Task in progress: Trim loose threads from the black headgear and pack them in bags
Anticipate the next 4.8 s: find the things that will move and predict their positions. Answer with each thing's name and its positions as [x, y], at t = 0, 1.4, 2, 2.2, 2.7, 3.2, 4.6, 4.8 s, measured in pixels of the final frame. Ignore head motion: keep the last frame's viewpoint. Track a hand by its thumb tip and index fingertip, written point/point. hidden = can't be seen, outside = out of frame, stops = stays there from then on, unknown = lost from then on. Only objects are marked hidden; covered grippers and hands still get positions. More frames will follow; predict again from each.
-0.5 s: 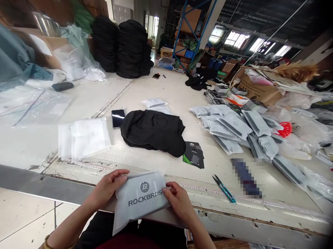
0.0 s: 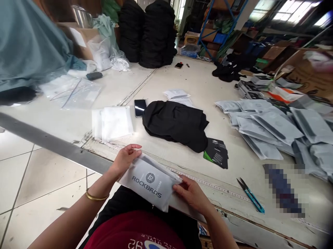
frosted Rockbros zip bag: [150, 182] [146, 173] [154, 173] [152, 173] [152, 180] [134, 147] [120, 127] [120, 127]
black fabric headgear: hidden hidden hidden hidden [166, 185] [176, 175] [174, 179] [175, 180]
left hand: [143, 150]/[141, 148] [137, 203]/[129, 212] [153, 174]/[154, 158] [151, 174]/[152, 158] [142, 164]/[142, 158] [127, 132]/[121, 130] [171, 172]/[173, 163] [172, 172]/[174, 163]
right hand: [175, 184]/[174, 179] [169, 167]/[171, 172] [161, 182]/[161, 179] [161, 175]/[165, 175] [155, 180]/[159, 165] [183, 169]/[187, 164] [195, 174]/[190, 169] [193, 175]/[189, 169]

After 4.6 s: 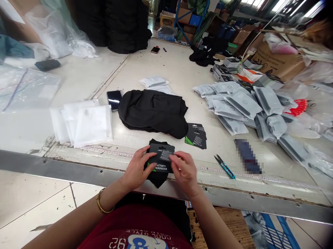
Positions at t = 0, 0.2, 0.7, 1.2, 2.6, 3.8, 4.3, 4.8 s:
black fabric headgear: [158, 169] [158, 170] [160, 162] [160, 161] [147, 155] [138, 175] [143, 174] [140, 174]
black and green headgear card: [161, 158] [162, 158] [191, 145] [197, 137] stops
teal thread snips: [225, 167] [225, 167] [225, 167] [225, 167] [225, 167] [225, 167] [225, 167] [214, 164]
left hand: [154, 163]/[155, 154] [155, 163]/[156, 154] [158, 173]/[159, 156] [157, 176]/[158, 155] [106, 159]/[108, 165] [129, 160]/[132, 155] [142, 145]/[145, 144] [140, 143]/[143, 146]
right hand: [176, 161]/[171, 157] [175, 162]/[171, 156] [199, 147]/[203, 146] [196, 146]/[199, 145] [186, 156]/[189, 151] [164, 163]/[165, 160] [194, 151]/[197, 147] [214, 156]/[214, 153]

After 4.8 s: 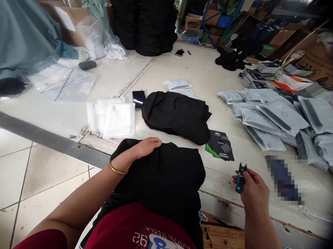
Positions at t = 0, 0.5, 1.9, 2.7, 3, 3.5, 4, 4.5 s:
black fabric headgear: [159, 174] [156, 177] [157, 177] [153, 175] [153, 174] stops
teal thread snips: [240, 178] [179, 156] [242, 172] [251, 181] stops
left hand: [161, 144]/[163, 147] [166, 147]/[164, 150] [160, 145]/[161, 143] [158, 140]/[154, 148] [157, 143]/[154, 150] [152, 140]/[150, 139] [163, 154]/[160, 139] [163, 154]/[160, 139]
right hand: [239, 170]/[240, 167] [172, 156]/[173, 142] [238, 172]/[242, 166] [168, 162]/[170, 149] [168, 162]/[172, 149] [206, 165]/[210, 159] [200, 165]/[202, 160] [199, 167]/[199, 163]

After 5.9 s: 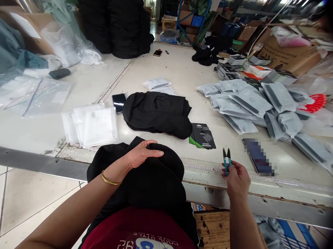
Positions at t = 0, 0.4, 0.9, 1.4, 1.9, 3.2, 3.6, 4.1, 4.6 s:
black fabric headgear: [142, 174] [141, 175] [139, 177] [138, 178] [138, 179] [132, 157] [131, 154] [132, 152] [132, 152]
teal thread snips: [227, 162] [188, 159] [179, 158] [172, 164] [171, 165] [180, 177] [175, 183] [176, 175] [176, 168]
left hand: [163, 151]/[158, 149] [160, 144]/[160, 145] [160, 150]/[153, 149] [160, 154]/[154, 150] [159, 155]/[154, 150] [171, 164]/[165, 170] [142, 149]/[148, 151] [141, 149]/[148, 149] [140, 150]/[146, 149]
right hand: [227, 165]/[227, 162] [178, 161]/[178, 160] [179, 163]/[174, 158] [170, 167]/[171, 161] [169, 168]/[170, 163] [171, 178]/[176, 168] [170, 183]/[172, 174] unknown

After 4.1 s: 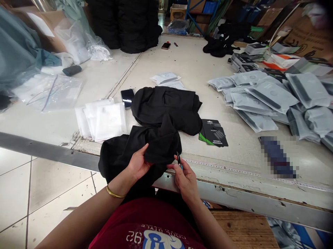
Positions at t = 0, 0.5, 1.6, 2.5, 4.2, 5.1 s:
teal thread snips: [185, 172] [185, 164] [190, 165] [181, 158] [184, 159] [187, 158]
left hand: [149, 144]/[156, 144] [148, 145]/[154, 145] [157, 161]/[158, 172] [158, 156]/[160, 156] [152, 153]/[151, 158] [160, 162]/[159, 147]

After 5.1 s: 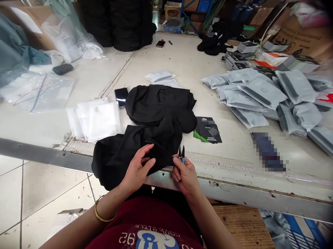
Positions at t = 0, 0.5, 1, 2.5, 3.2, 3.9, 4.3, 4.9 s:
black fabric headgear: [137, 147] [138, 149] [141, 153] [185, 57] [165, 112] [160, 107] stops
teal thread snips: [182, 156] [192, 158] [223, 155] [225, 158] stops
small black label sheet: hidden hidden hidden hidden hidden hidden [283, 194] [308, 208]
left hand: [154, 160]/[153, 146] [164, 171]/[170, 157] [158, 185]/[176, 199] [120, 60]/[124, 53] [163, 99]/[160, 90] [160, 100]/[156, 93] unknown
right hand: [174, 156]/[175, 158] [187, 158]/[187, 156] [221, 155]/[226, 152] unknown

